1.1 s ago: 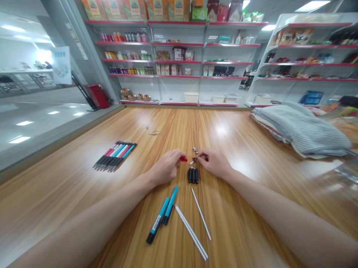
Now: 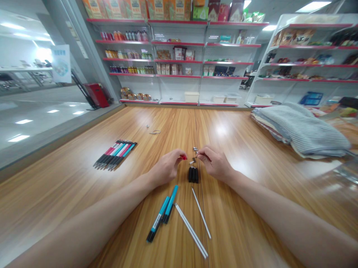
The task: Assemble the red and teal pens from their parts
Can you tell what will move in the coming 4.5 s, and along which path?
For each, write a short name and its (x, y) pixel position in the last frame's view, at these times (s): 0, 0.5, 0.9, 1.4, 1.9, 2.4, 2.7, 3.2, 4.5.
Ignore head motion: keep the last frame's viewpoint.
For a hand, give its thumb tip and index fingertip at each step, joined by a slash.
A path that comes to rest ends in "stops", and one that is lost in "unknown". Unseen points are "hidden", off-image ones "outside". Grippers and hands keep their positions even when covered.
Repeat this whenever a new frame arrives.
red pen barrel: (183, 157) (188, 159) (189, 162) (188, 161) (184, 161) (183, 160) (183, 160) (188, 161) hidden
small white pen plunger: (198, 155) (196, 157) (194, 158) (192, 159) hidden hidden hidden hidden hidden
left hand: (181, 161)/(187, 158) (186, 165)/(192, 159) (189, 166)/(188, 166) (188, 164)/(187, 164) (184, 163)/(183, 164) (184, 162)/(184, 162) (188, 162)/(187, 156) (189, 164)/(188, 163) (189, 165)/(187, 163)
right hand: (200, 156)/(198, 157) (199, 158)/(197, 159) (195, 162)/(194, 162) (196, 162)/(193, 162) (195, 163)/(192, 162) (194, 163)/(192, 162) (195, 161)/(195, 163) (194, 160)/(194, 161) (194, 164)/(194, 165)

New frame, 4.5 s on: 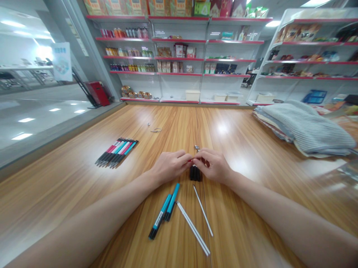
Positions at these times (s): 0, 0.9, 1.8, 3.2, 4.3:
white ink refill: (203, 211) (203, 216) (198, 151) (194, 154) (193, 156)
left hand: (191, 163)/(189, 161) (186, 156)/(183, 158) (186, 155)/(182, 156) (185, 156)/(180, 158) (187, 160)/(183, 160)
right hand: (196, 162)/(196, 163) (205, 200)/(199, 204) (208, 154)/(207, 156) (205, 153)/(203, 154) (202, 154)/(201, 157)

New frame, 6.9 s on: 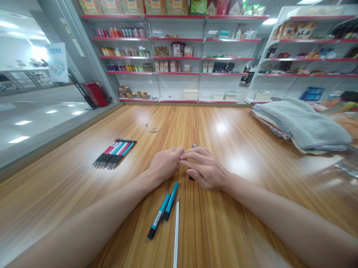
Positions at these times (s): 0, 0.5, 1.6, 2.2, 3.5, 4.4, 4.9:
black pen grip: (206, 181) (206, 181) (206, 181) (206, 181) (207, 181) (206, 149) (205, 154)
small pen spring: (181, 162) hidden (195, 149) (192, 155) stops
right hand: (189, 173)/(180, 164) (190, 168)/(181, 167) (203, 151)/(195, 145) (200, 155)/(190, 152) (210, 189)/(206, 182) (203, 152)/(202, 151) (202, 156)/(201, 156)

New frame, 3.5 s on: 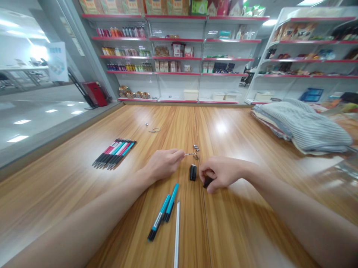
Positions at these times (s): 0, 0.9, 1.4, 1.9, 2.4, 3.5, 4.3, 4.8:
black pen grip: (208, 182) (206, 150) (206, 155) (206, 156) (205, 156) (202, 153) (195, 158) (191, 157)
left hand: (183, 158)/(181, 158) (183, 158)/(182, 159) (183, 158)/(181, 159) (182, 157)/(180, 158) (182, 156)/(180, 158) (183, 158)/(180, 159) (188, 162)/(189, 160) (187, 161)/(184, 159)
right hand: (210, 190)/(206, 183) (204, 153)/(203, 152) (203, 156)/(202, 156) (203, 157)/(203, 157) (203, 157)/(202, 157) (201, 156)/(198, 155) (195, 163)/(190, 157) (198, 159)/(193, 157)

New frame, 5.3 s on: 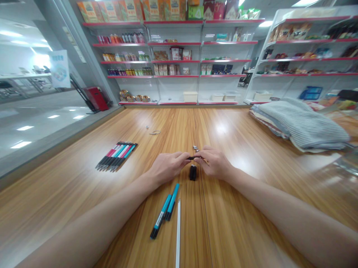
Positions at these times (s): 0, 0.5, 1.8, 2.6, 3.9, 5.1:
left hand: (189, 163)/(187, 160) (190, 165)/(183, 164) (185, 163)/(184, 165) (186, 164)/(186, 166) (183, 158)/(181, 161) (185, 157)/(186, 159)
right hand: (197, 160)/(194, 159) (197, 161)/(198, 162) (194, 164)/(195, 163) (193, 162)/(200, 167) (201, 152)/(199, 153) (203, 150)/(198, 147)

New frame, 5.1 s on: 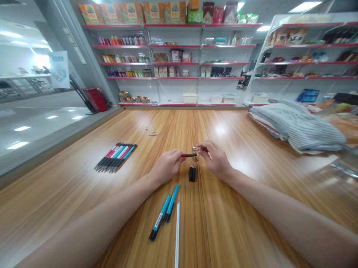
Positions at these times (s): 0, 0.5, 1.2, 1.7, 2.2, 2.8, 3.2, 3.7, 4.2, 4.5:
silver pen tip: (199, 149) (197, 154) (196, 155) (197, 158) stops
right hand: (202, 151)/(197, 148) (200, 154)/(194, 153) (199, 156)/(193, 154) (199, 158)/(193, 152) stops

